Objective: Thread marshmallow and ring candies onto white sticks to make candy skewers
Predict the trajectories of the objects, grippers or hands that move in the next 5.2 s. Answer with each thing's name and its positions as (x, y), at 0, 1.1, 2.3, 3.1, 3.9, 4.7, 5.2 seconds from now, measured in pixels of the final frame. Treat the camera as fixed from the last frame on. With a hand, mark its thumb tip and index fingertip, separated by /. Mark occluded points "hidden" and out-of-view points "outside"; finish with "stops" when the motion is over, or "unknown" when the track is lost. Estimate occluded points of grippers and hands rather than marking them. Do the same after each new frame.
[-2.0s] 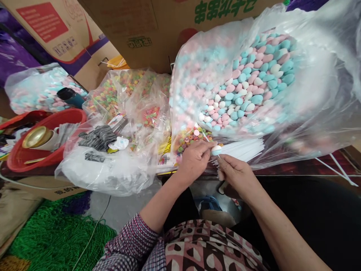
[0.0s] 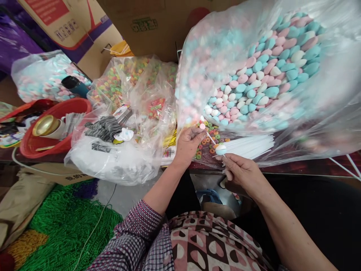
white stick with blue-white marshmallow (candy skewer): (220, 150) (242, 142) (245, 140) (251, 138) (239, 143) (222, 151) (222, 151)
white and pink marshmallow: hidden hidden hidden (235, 148) (230, 150) (204, 129) (206, 131)
orange ring candy: (217, 145) (239, 137) (243, 134) (251, 132) (237, 136) (219, 145) (219, 146)
left hand: (206, 132)/(203, 132) (202, 124)/(203, 126) (209, 115)/(209, 115) (232, 145)/(234, 144) (233, 146)/(234, 145) (207, 130)/(206, 123) (208, 134)/(209, 125)
right hand: (221, 156)/(214, 159) (238, 147)/(231, 150) (242, 145)/(233, 150) (236, 148)/(236, 146) (234, 151)/(231, 151) (223, 159)/(221, 170) (224, 158)/(228, 172)

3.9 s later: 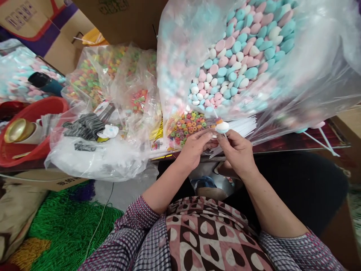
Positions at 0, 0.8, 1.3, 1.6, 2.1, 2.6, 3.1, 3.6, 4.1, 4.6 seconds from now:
white stick with blue-white marshmallow (candy skewer): (222, 128) (207, 137) (207, 138) (208, 140) (209, 137) (214, 136) (231, 125) (222, 129) (211, 135) (208, 139)
white and pink marshmallow: (213, 136) (189, 118) (192, 120) (196, 124) (200, 123) (210, 130) (227, 112) (217, 117) (204, 125) (199, 130)
orange ring candy: (220, 122) (204, 133) (204, 133) (205, 135) (206, 132) (217, 125) (229, 118) (220, 123) (208, 130) (204, 134)
left hand: (215, 132)/(218, 131) (191, 119)/(190, 112) (193, 123)/(193, 113) (194, 126)/(200, 117) (201, 126)/(203, 118) (206, 131)/(216, 125) (196, 127)/(200, 122) (200, 134)/(200, 130) (192, 123)/(193, 118) (189, 119)/(190, 114)
right hand: (218, 136)/(215, 137) (207, 145)/(207, 156) (209, 145)/(214, 157) (209, 146)/(216, 159) (210, 143)/(202, 147) (209, 141)/(215, 155) (227, 130)/(221, 133) (219, 134)/(214, 136) (211, 139)/(210, 149) (208, 144)/(207, 152)

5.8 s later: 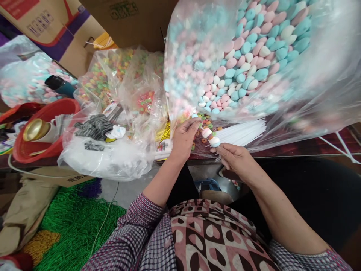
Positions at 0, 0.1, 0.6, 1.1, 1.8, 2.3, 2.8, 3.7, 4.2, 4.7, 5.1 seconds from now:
white stick with blue-white marshmallow (candy skewer): (214, 142) (213, 141) (209, 144) (205, 147) (207, 144) (209, 142) (218, 138) (252, 124) (246, 125) (229, 126) (230, 125)
white and pink marshmallow: (206, 132) (205, 132) (202, 134) (200, 136) (202, 133) (203, 133) (212, 131) (249, 111) (244, 112) (226, 115) (226, 113)
orange ring candy: (210, 137) (209, 137) (205, 139) (202, 141) (204, 139) (206, 138) (215, 134) (250, 118) (245, 118) (227, 121) (227, 119)
left hand: (200, 120)/(201, 120) (197, 122)/(198, 121) (192, 123)/(191, 124) (193, 125)/(191, 127) (196, 127)/(194, 124) (197, 124)/(208, 128) (201, 124)/(215, 124) (206, 104)/(209, 100) (205, 102)/(204, 105) (224, 128)/(216, 134) (210, 127)/(210, 131)
right hand: (215, 146)/(211, 153) (215, 145)/(210, 152) (209, 147)/(203, 155) (206, 153)/(210, 164) (205, 149)/(203, 159) (211, 147)/(210, 153) (218, 140)/(219, 152) (251, 129)/(242, 132) (239, 125)/(227, 131) (221, 132)/(213, 129) (218, 132)/(213, 135)

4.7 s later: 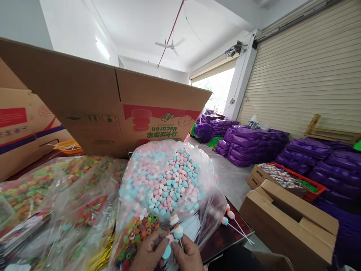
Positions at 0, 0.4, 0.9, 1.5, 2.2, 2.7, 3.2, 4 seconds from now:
white stick with blue-white marshmallow (candy skewer): (178, 232) (177, 231) (187, 232) (180, 237) (167, 259) (163, 263) stops
white and pink marshmallow: (174, 220) (173, 219) (184, 219) (175, 224) (160, 245) (157, 249) (158, 252) (157, 253)
pink marshmallow: (170, 239) (167, 243) (169, 246) (172, 250) (149, 230) (151, 231) (152, 237) (154, 239)
orange ring candy: (176, 226) (175, 225) (185, 224) (177, 231) (163, 252) (160, 256) stops
left hand: (172, 236)/(170, 244) (163, 236)/(165, 241) (167, 236)/(164, 240) (171, 246)/(171, 246) (147, 225)/(147, 225) (150, 227)/(148, 228) (154, 234)/(152, 233) (152, 236)/(154, 232)
right hand: (171, 241)/(166, 237) (167, 242)/(165, 246) (178, 241)/(182, 247) (171, 254)/(173, 245) (165, 270)/outside outside outside outside

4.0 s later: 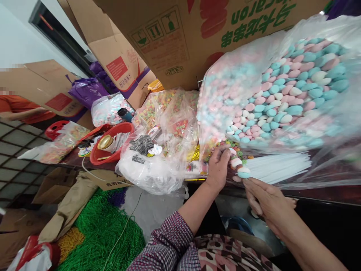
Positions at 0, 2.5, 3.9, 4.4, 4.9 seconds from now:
plain white stick: hidden hidden (248, 170) (249, 167) (253, 177)
left hand: (229, 150)/(230, 148) (238, 152)/(240, 150) (241, 164)/(245, 158) (237, 155)/(231, 156) (234, 151)/(227, 159)
right hand: (241, 178)/(236, 185) outside (249, 174)/(243, 176) (263, 176)/(254, 167) (255, 176)/(241, 173)

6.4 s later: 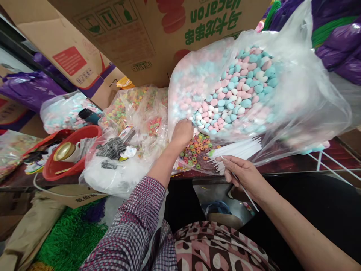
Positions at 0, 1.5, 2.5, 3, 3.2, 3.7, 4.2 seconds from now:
plain white stick: (239, 183) (223, 162) (222, 152) (224, 147) (224, 146) (230, 165) (227, 181)
left hand: (192, 127)/(192, 126) (206, 149)/(206, 145) (210, 151)/(209, 147) (220, 150)/(217, 144) (216, 151)/(210, 146) (198, 149)/(200, 146) (208, 149)/(207, 146)
right hand: (220, 158)/(215, 161) (205, 152)/(207, 150) (211, 145)/(209, 149) (214, 145)/(211, 146) (214, 147)/(212, 141) (218, 153)/(211, 150) (212, 163)/(207, 170)

